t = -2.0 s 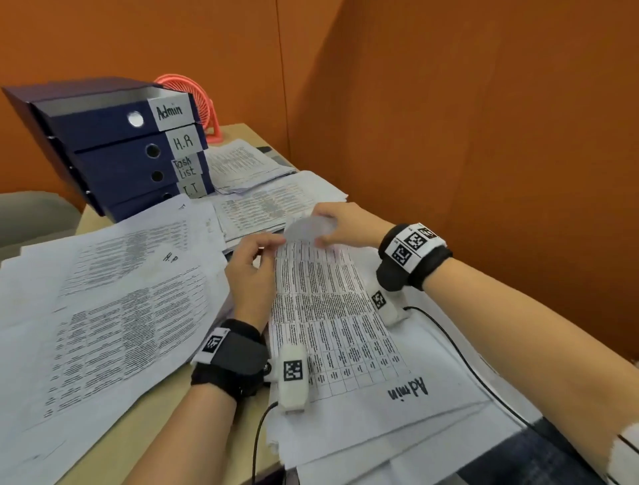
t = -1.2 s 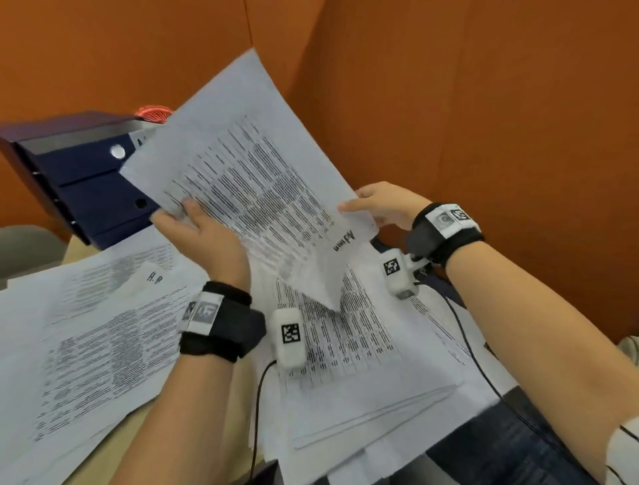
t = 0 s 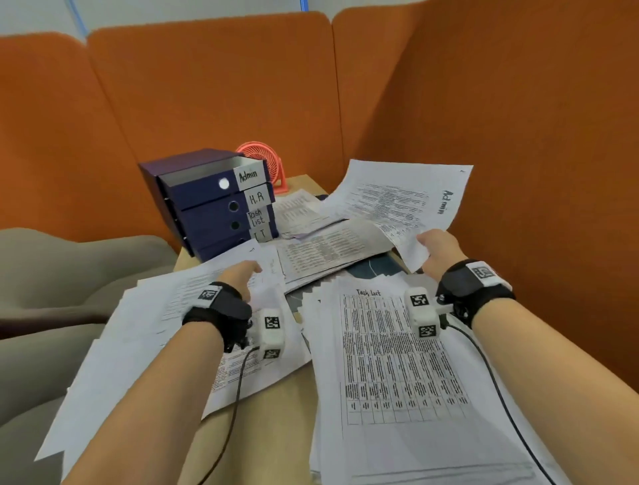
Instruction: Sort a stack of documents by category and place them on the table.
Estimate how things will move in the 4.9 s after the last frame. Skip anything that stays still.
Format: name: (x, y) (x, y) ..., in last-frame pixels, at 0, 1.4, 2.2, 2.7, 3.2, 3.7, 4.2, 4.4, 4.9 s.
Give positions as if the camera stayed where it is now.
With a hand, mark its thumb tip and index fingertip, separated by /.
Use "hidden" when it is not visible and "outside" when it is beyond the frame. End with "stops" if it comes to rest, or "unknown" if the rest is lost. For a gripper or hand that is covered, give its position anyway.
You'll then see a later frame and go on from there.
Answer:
printed sheet labeled Admin: (396, 205) (367, 220) (326, 248) stops
bunch of sheets labeled Task List: (397, 360) (397, 360) (397, 360) (397, 360) (390, 358) (394, 366) (404, 370) (415, 369) (390, 360)
left hand: (262, 271)/(251, 273) (332, 239)/(322, 250) (300, 235)/(311, 213) (343, 302)/(345, 301) (342, 307)/(352, 294) (339, 311)/(338, 277) (333, 301)/(338, 287) (331, 296)/(331, 283) (359, 319)/(363, 302)
right hand: (416, 237)/(417, 238) (355, 249)/(351, 243) (362, 259)/(361, 253) (379, 264)/(375, 267) (369, 289)/(359, 276) (413, 271)/(411, 271) (403, 275)/(400, 273) (410, 268)/(408, 268) (372, 281)/(370, 280)

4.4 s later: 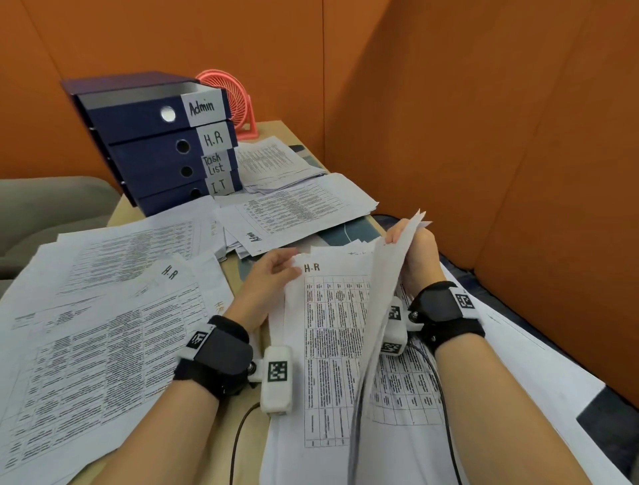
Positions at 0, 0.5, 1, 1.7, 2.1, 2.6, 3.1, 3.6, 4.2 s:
bunch of sheets labeled Task List: (391, 360) (363, 348) (365, 346) (363, 348) (364, 347) (364, 340) (363, 204) (174, 190) (145, 233)
left hand: (299, 265)/(300, 250) (331, 298)/(336, 275) (324, 306)/(338, 285) (311, 269)/(328, 271) (311, 268)/(330, 270) (336, 313)/(342, 277) (290, 275)/(293, 272) (290, 276)/(293, 264) (276, 269)/(278, 248)
right hand: (394, 238)/(392, 239) (349, 251)/(346, 248) (352, 250)/(346, 242) (359, 249)/(352, 245) (376, 254)/(366, 255) (363, 249)/(347, 230) (434, 155)/(432, 166) (250, 197)/(245, 188) (285, 187)/(280, 184)

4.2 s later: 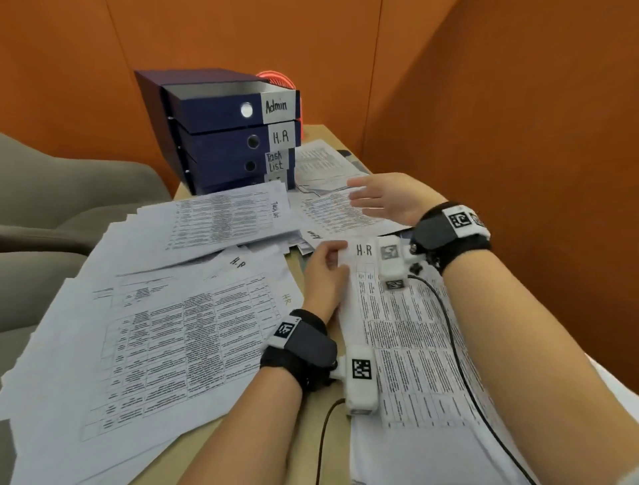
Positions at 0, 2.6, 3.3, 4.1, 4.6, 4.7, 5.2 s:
bunch of sheets with a scribbled-out label: hidden (436, 365) (453, 363) (448, 360) (438, 376) (436, 376) (444, 359)
left hand: (344, 268)/(349, 248) (344, 269)/(348, 259) (342, 244)/(347, 238) (325, 268)/(330, 249) (372, 256)/(380, 256) (369, 259)/(379, 258) (336, 266)/(351, 257)
right hand: (361, 189)/(352, 186) (361, 235)/(356, 231) (430, 251)/(424, 247) (448, 270)/(446, 269) (409, 276)/(402, 272) (410, 282)/(393, 267) (444, 273)/(438, 270)

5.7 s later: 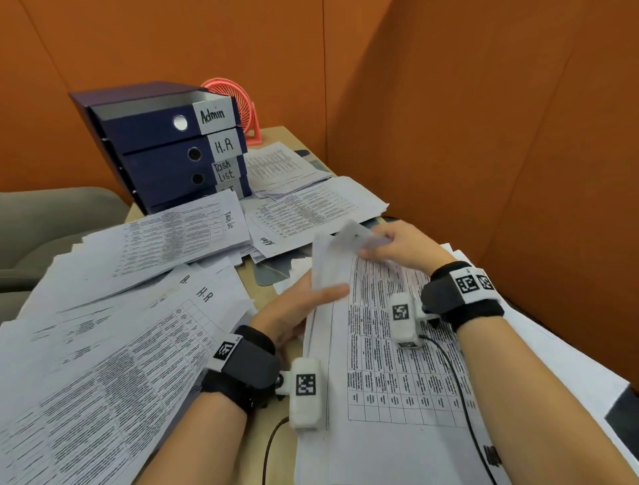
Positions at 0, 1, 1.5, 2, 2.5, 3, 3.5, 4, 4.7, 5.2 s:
bunch of sheets with a scribbled-out label: (394, 345) (355, 226) (374, 241) (238, 153) (167, 239) (182, 241) stops
printed sheet with a faint heading: hidden (458, 373) (458, 373) (458, 373) (458, 373) (458, 373) (406, 326) (336, 250) (397, 190) (416, 195)
left hand: (358, 292)/(351, 273) (297, 258)/(300, 246) (280, 245)/(291, 248) (311, 283)/(311, 262) (307, 280)/(306, 272) (320, 279)/(311, 262) (319, 268)/(313, 258) (292, 262)/(296, 245) (327, 216)/(338, 205) (351, 239)/(354, 222)
right hand: (360, 252)/(364, 253) (406, 167)/(408, 154) (459, 190)/(455, 191) (331, 199)/(325, 195) (272, 197)/(273, 207) (395, 299)/(379, 266) (379, 229)/(376, 229) (388, 187)/(412, 169) (410, 224)/(408, 221) (416, 223)/(417, 220)

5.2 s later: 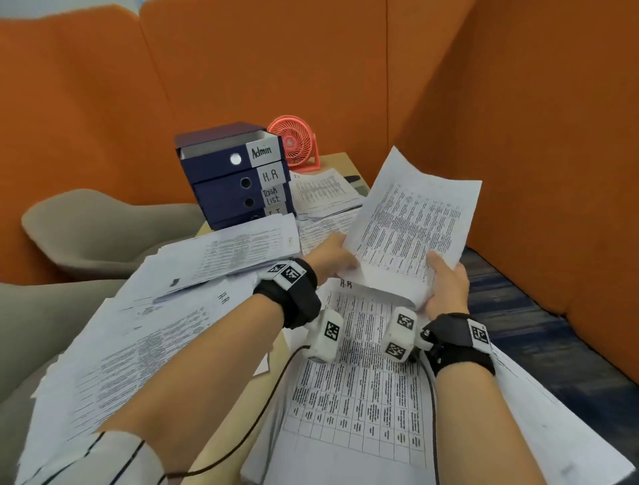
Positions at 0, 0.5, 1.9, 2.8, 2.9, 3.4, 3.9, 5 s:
printed sheet with a faint heading: (411, 228) (306, 241) (256, 245) (230, 260) stops
left hand: (353, 265)/(361, 249) (248, 261)/(253, 261) (265, 235)/(272, 218) (315, 298)/(319, 279) (321, 293)/(331, 271) (300, 294)/(303, 291) (332, 271)/(340, 250) (367, 310)/(374, 272)
right hand: (427, 255)/(432, 252) (411, 260)/(414, 254) (386, 286)/(365, 271) (406, 279)/(400, 282) (390, 287)/(371, 275) (395, 288)/(389, 287) (388, 291)/(372, 281) (359, 287)/(346, 269)

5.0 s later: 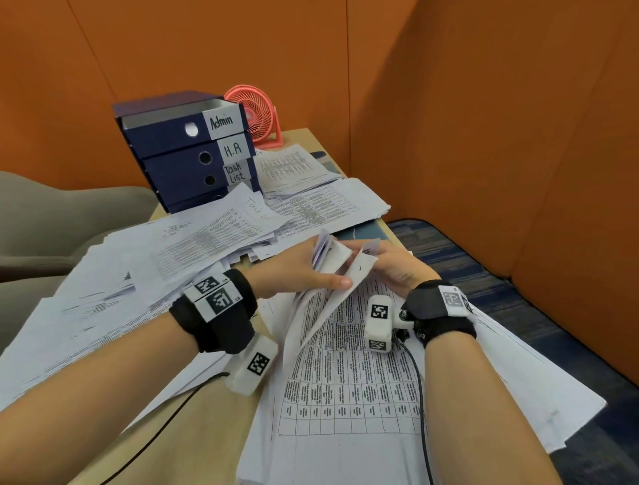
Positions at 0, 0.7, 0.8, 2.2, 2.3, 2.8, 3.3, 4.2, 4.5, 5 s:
bunch of sheets labeled H.R: (347, 355) (351, 357) (350, 357) (347, 354) (347, 354) (346, 354) (346, 355) (286, 252) (207, 217) (161, 342)
left hand: (358, 285)/(360, 245) (299, 234)/(326, 255) (310, 243)/(329, 257) (337, 293)/(341, 255) (341, 294)/(346, 253) (341, 292)/(342, 259) (337, 289)/(340, 274) (256, 196)/(264, 179) (149, 174)/(156, 153) (230, 278)/(238, 271)
right hand: (344, 262)/(329, 245) (362, 258)/(363, 257) (356, 255)/(358, 256) (351, 256)/(342, 246) (355, 256)/(341, 239) (350, 253)/(341, 243) (351, 257)/(344, 247) (367, 171)/(364, 172) (319, 187)/(313, 186) (269, 273)/(265, 265)

